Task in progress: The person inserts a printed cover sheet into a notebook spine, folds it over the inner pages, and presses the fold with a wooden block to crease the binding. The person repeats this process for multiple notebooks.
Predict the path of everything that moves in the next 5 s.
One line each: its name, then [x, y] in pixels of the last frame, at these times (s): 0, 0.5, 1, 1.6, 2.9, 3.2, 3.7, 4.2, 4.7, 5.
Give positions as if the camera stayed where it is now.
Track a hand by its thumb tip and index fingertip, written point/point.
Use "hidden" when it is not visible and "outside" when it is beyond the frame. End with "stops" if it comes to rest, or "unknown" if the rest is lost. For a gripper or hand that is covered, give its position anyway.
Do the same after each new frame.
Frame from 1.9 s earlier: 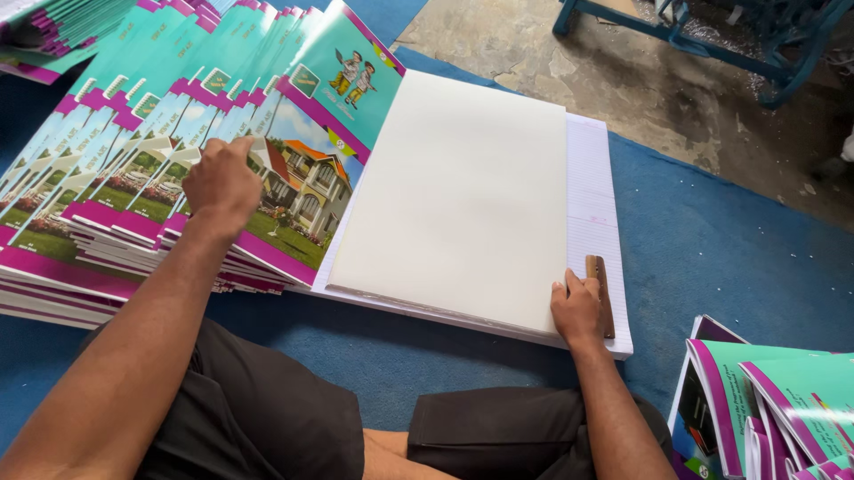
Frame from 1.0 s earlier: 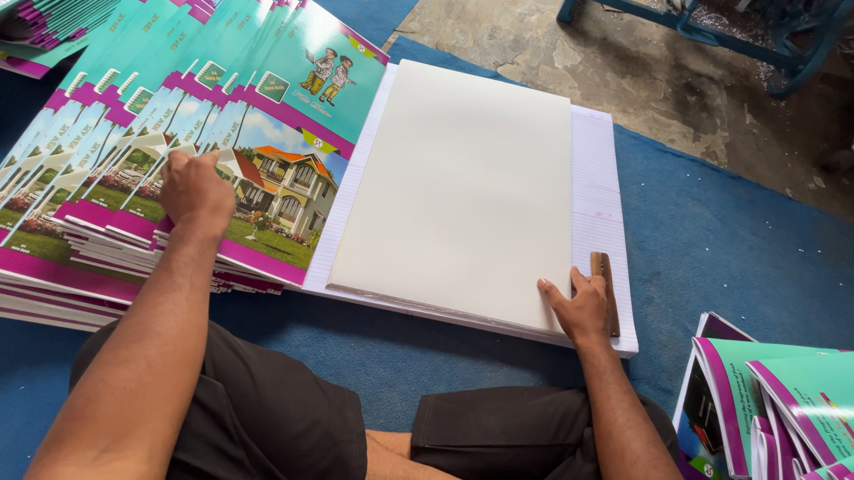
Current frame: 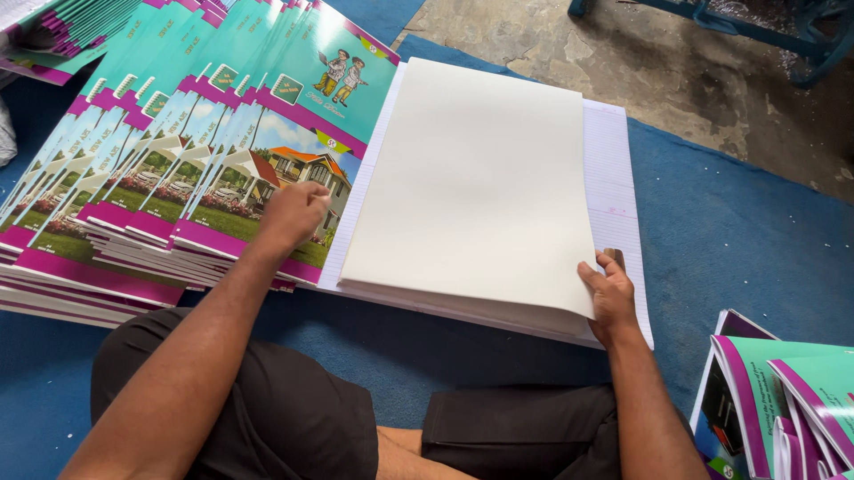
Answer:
teal and magenta printed cover sheet: [478, 184] [478, 187] [486, 190] [499, 187] [501, 169] [487, 166] [483, 158] [483, 165] [482, 174] [480, 173]
left hand: [327, 200]/[326, 195] [364, 229]/[359, 208] [371, 238]/[367, 213] [395, 241]/[389, 234] [439, 206]/[436, 218] [442, 195]/[441, 210] [439, 193]/[435, 205] [429, 199]/[405, 191] [409, 196]/[405, 187] [407, 197]/[405, 190]
right hand: [582, 264]/[587, 251] [577, 273]/[582, 253] [596, 274]/[598, 251] [621, 251]/[619, 234] [457, 231]/[471, 197] [429, 233]/[440, 204] [481, 164]/[510, 125] [464, 179]/[494, 142] [459, 187]/[489, 149] [457, 187]/[486, 151]

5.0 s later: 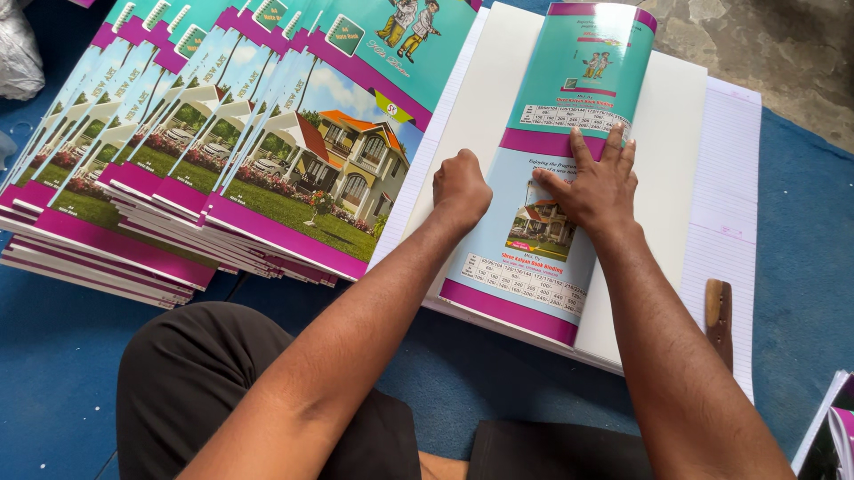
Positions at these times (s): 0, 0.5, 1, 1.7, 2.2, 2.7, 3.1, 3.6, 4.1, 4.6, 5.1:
dark brown wooden block: [719, 327] [719, 327] [719, 327] [719, 327] [719, 327] [719, 335] [715, 279] [612, 241] [621, 189] [634, 128] [648, 79]
left hand: [471, 183]/[469, 173] [479, 179]/[490, 162] [515, 199]/[519, 173] [511, 248]/[536, 170] [515, 247]/[538, 168] [515, 250]/[534, 172] [518, 249]/[535, 173] [517, 245]/[535, 170] [517, 242]/[538, 174] [518, 233]/[537, 168] [517, 237]/[537, 166]
right hand: [534, 176]/[574, 132] [531, 177]/[571, 133] [531, 180]/[565, 141] [532, 189]/[559, 147] [639, 230]/[647, 220] [688, 333]/[712, 331] [685, 279]/[695, 272] [597, 248]/[587, 213] [609, 205]/[604, 172] [625, 149]/[625, 120] [636, 104]/[646, 76]

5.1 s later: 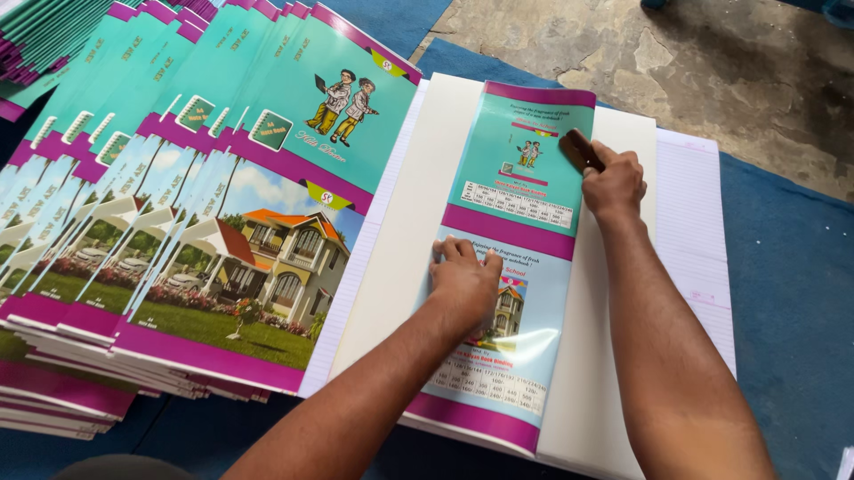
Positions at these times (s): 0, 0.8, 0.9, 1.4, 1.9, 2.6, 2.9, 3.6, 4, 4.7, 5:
dark brown wooden block: [586, 159] [601, 115] [599, 115] [594, 137] [578, 187] [562, 258] [558, 305] [541, 397] [540, 427] [656, 372] [699, 399]
left hand: [471, 329]/[488, 249] [477, 310]/[484, 248] [475, 308]/[485, 248] [475, 315]/[486, 250] [470, 329]/[487, 247] [472, 324]/[478, 240] [470, 322]/[473, 240] [465, 320]/[465, 243] [462, 303]/[462, 262] [529, 351]/[502, 302] [558, 380]/[521, 302]
right hand: [588, 170]/[595, 142] [600, 129]/[602, 111] [599, 129]/[602, 112] [595, 157]/[600, 129] [581, 203]/[583, 170] [569, 274]/[564, 244] [566, 319]/[554, 286] [557, 410]/[531, 377] [559, 439]/[526, 407] [654, 383]/[665, 344] [700, 406]/[719, 378]

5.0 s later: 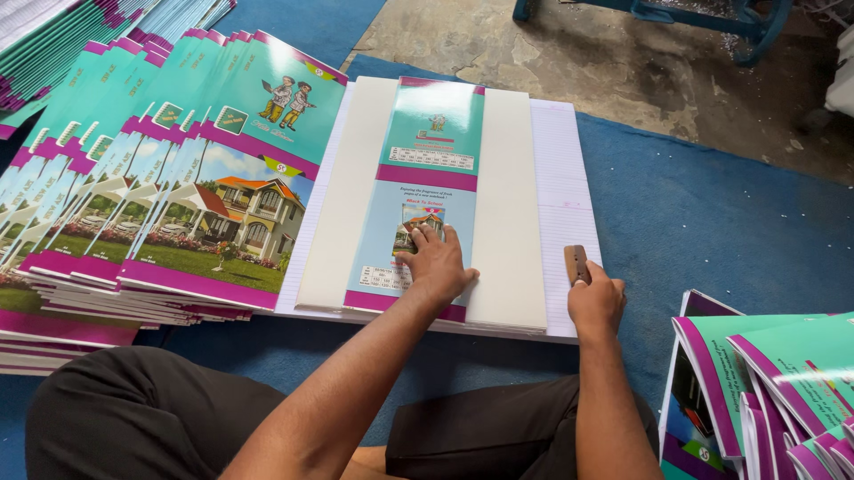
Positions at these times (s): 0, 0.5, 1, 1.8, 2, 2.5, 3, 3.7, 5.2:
teal and magenta printed cover sheet: [426, 183] [415, 182] [401, 169] [328, 155] [307, 152] [261, 158] [249, 167] stops
left hand: [477, 275]/[444, 223] [457, 256]/[437, 231] [416, 233]/[413, 218] [290, 179]/[282, 139] [251, 181]/[244, 150] [187, 194]/[187, 157] [174, 211]/[170, 174] [180, 219]/[160, 187] [327, 221]/[315, 220]
right hand: [581, 282]/[593, 262] [521, 279]/[546, 257] [517, 280]/[547, 262] [517, 283]/[546, 267] [515, 281]/[540, 269] [496, 283]/[545, 287] [501, 280]/[533, 282] [507, 276]/[554, 258] [549, 250]/[560, 235]

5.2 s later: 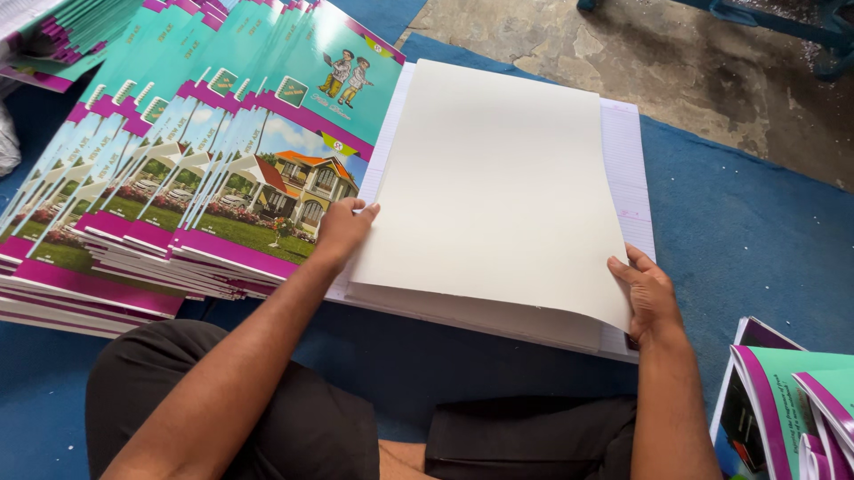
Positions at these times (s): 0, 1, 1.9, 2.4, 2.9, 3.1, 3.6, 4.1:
teal and magenta printed cover sheet: [494, 191] [492, 190] [487, 157] [488, 165] [483, 175] stops
left hand: [377, 207]/[362, 204] [408, 229]/[410, 214] [445, 196]/[438, 207] [439, 202]/[413, 195] [411, 200]/[404, 189] [407, 199]/[404, 189] [406, 199]/[405, 192] [442, 212]/[445, 202]
right hand: [610, 261]/[619, 245] [545, 234]/[561, 204] [447, 220]/[447, 202] [479, 180]/[508, 137] [466, 188]/[496, 150] [465, 190]/[495, 150] [462, 191]/[493, 152] [462, 194]/[492, 158]

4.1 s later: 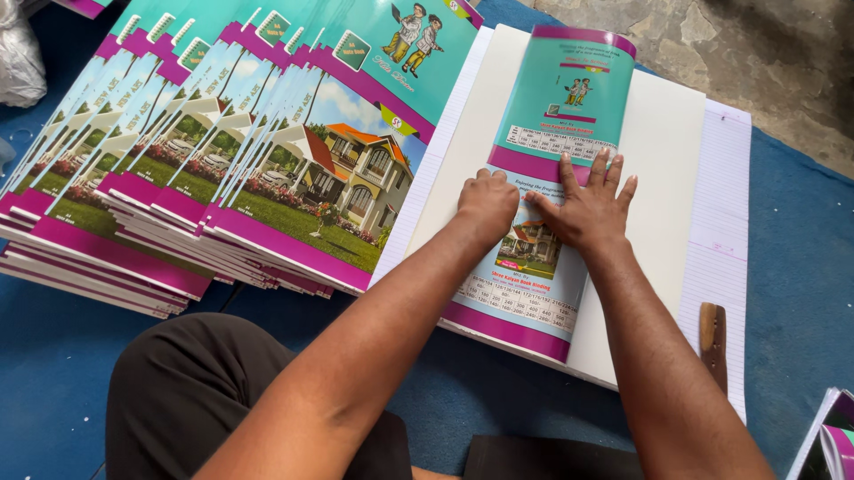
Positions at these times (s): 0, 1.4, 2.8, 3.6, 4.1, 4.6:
dark brown wooden block: [714, 348] hidden [608, 249] [617, 166] [627, 119] [638, 84]
left hand: [501, 212]/[504, 201] [504, 254]/[535, 187] [507, 253]/[529, 194] [509, 248]/[535, 191] [519, 229]/[532, 191] [519, 234]/[532, 188]
right hand: [527, 196]/[566, 155] [634, 235]/[638, 222] [599, 257]/[590, 222] [612, 182]/[607, 150] [621, 141]/[622, 109] [632, 107]/[641, 79]

